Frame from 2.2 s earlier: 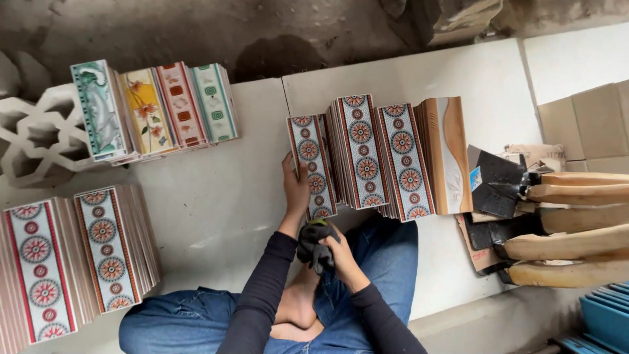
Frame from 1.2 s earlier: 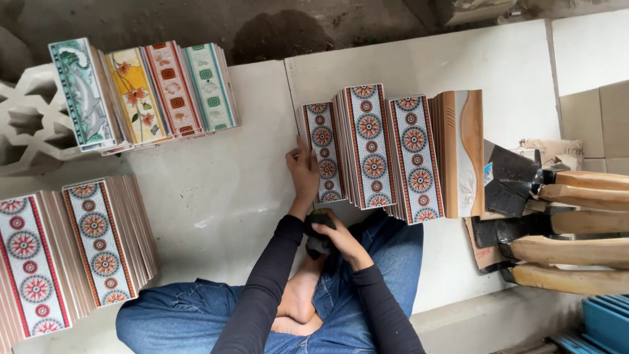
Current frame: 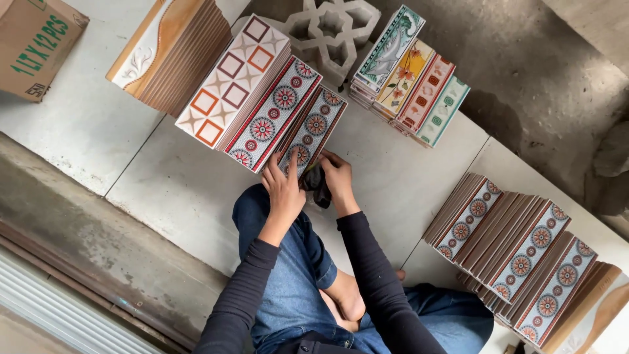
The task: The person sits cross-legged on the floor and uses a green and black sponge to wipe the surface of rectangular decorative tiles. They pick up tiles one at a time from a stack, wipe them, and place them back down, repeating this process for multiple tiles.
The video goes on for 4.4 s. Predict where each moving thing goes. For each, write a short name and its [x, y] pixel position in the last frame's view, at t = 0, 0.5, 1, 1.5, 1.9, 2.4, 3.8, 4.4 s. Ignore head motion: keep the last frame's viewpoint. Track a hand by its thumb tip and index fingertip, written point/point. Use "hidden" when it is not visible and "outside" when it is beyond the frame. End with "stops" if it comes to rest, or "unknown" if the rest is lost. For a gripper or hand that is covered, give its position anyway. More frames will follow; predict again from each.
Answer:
green and black sponge: [314, 184] [382, 230] outside outside outside outside outside outside
tile with orange medallion pattern: [309, 139] [381, 176] [436, 293] [420, 302] [436, 341] [425, 319] [414, 272] [437, 316]
left hand: [298, 192]/[294, 152] [367, 237]/[339, 177] outside/[419, 321] outside/[399, 329] outside outside/[413, 343] [382, 319]/[421, 294] [402, 338]/[437, 342]
right hand: [320, 156]/[320, 149] [380, 197]/[386, 185] outside outside outside outside outside outside

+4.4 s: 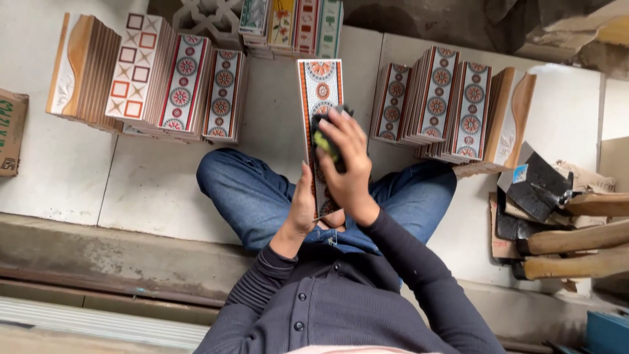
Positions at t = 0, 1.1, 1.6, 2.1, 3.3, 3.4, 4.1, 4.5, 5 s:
green and black sponge: [328, 138] [312, 170] [309, 163] [311, 172] [357, 175] [364, 167] [372, 162] [368, 157] [277, 130]
tile with orange medallion pattern: [325, 136] [328, 146] [308, 128] [309, 125] [379, 95] [391, 91] [394, 97] stops
left hand: [303, 159]/[333, 153] [328, 198]/[327, 174] [294, 153]/[314, 139] [280, 161]/[317, 148] [372, 105]/[363, 97] [380, 102]/[375, 92] [382, 110]/[379, 93] [373, 109]/[366, 93] [242, 118]/[218, 107]
right hand: [318, 146]/[320, 123] [316, 182]/[298, 167] [301, 183]/[295, 153] [295, 184]/[290, 161] [367, 155]/[362, 155] [375, 151]/[369, 153] [382, 139]/[376, 143] [373, 135]/[367, 139] [265, 108]/[266, 105]

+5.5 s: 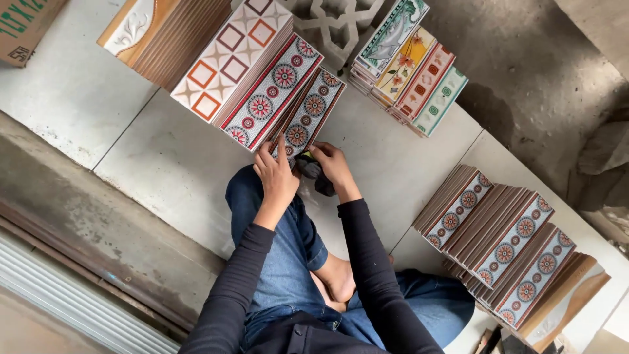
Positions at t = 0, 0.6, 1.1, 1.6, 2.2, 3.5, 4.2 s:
green and black sponge: [313, 172] [399, 290] outside [424, 300] [394, 337] [442, 339] [454, 324]
tile with orange medallion pattern: [307, 120] [409, 216] [397, 267] [397, 279] [378, 267] [399, 321] [402, 300]
left hand: [295, 171]/[280, 138] [339, 218]/[382, 209] [382, 261]/[419, 258] [384, 264]/[411, 265] [357, 317]/[371, 288] outside/[404, 339] [377, 338]/[406, 299]
right hand: [308, 144]/[311, 139] [391, 259]/[395, 241] outside [396, 303]/[420, 297] [377, 342]/[379, 340] [435, 327]/[443, 326] [438, 316]/[462, 317]

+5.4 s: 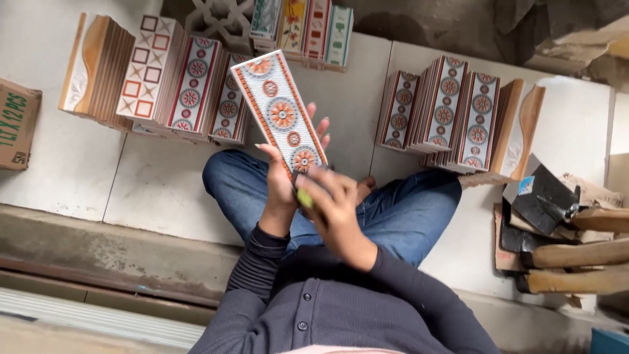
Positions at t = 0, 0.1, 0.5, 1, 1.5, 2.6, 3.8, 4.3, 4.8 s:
green and black sponge: [308, 195] [307, 200] [308, 199] [328, 152] [327, 133] [331, 132] [381, 158] [385, 155] [374, 154]
tile with orange medallion pattern: [288, 126] [276, 125] [292, 133] [330, 170] [329, 176] [323, 164] [396, 104] stops
left hand: [259, 146]/[283, 107] [246, 144]/[275, 103] [258, 146]/[300, 112] [320, 176]/[338, 159] [317, 189]/[324, 179] [306, 159]/[329, 164] [389, 96]/[384, 89] [392, 96]/[390, 89] [390, 98]/[385, 88]
right hand: [304, 200]/[300, 180] [302, 217]/[292, 202] [303, 211]/[292, 201] [323, 157]/[317, 137] [324, 138]/[317, 126] [327, 139]/[332, 121] [383, 145]/[380, 149] [388, 143]/[388, 147] [375, 143]/[374, 148]

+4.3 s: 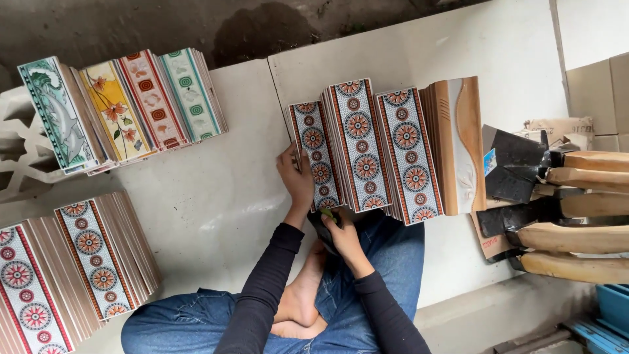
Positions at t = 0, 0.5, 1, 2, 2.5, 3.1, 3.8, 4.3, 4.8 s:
green and black sponge: [326, 226] [314, 233] [246, 277] [163, 286] [161, 303] outside outside outside outside
tile with orange medallion pattern: [95, 261] [95, 261] [95, 261] [95, 261] [104, 274] outside outside outside outside
left hand: [302, 152]/[295, 143] [301, 154]/[288, 143] [155, 271]/[113, 277] [162, 304]/[104, 307] [176, 306]/[107, 313] outside outside outside outside
right hand: [323, 213]/[326, 208] [308, 223]/[311, 219] [222, 254]/[233, 260] [128, 274]/[141, 262] [119, 298]/[128, 285] outside outside outside outside

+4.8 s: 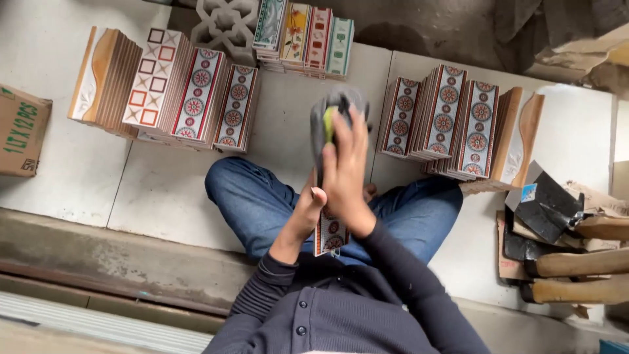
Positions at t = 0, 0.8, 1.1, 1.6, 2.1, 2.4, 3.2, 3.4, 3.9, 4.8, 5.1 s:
green and black sponge: [331, 122] [331, 178] [325, 123] [306, 137] [307, 155] [323, 111] [341, 112] [316, 175] [323, 171] [337, 166] [332, 170]
tile with orange medallion pattern: [332, 179] [304, 145] [333, 163] [314, 159] [302, 144] [334, 176] [343, 185] [311, 161] [316, 157] [304, 145] [298, 142]
left hand: [319, 189]/[327, 148] [279, 149]/[305, 123] [311, 168]/[344, 155] [290, 156]/[317, 139] [289, 157]/[307, 139] [324, 175]/[355, 159] [324, 177]/[353, 166] [288, 157]/[320, 142] [293, 152]/[322, 138] [277, 151]/[301, 127] [273, 151]/[285, 124]
right hand: [330, 146]/[333, 115] [351, 166]/[346, 148] [337, 110]/[323, 94] [299, 155]/[295, 129] [307, 176]/[293, 145] [312, 118]/[307, 91] [332, 120]/[327, 99] [311, 192]/[305, 169] [312, 199]/[310, 172] [333, 171]/[336, 147] [329, 180]/[329, 156]

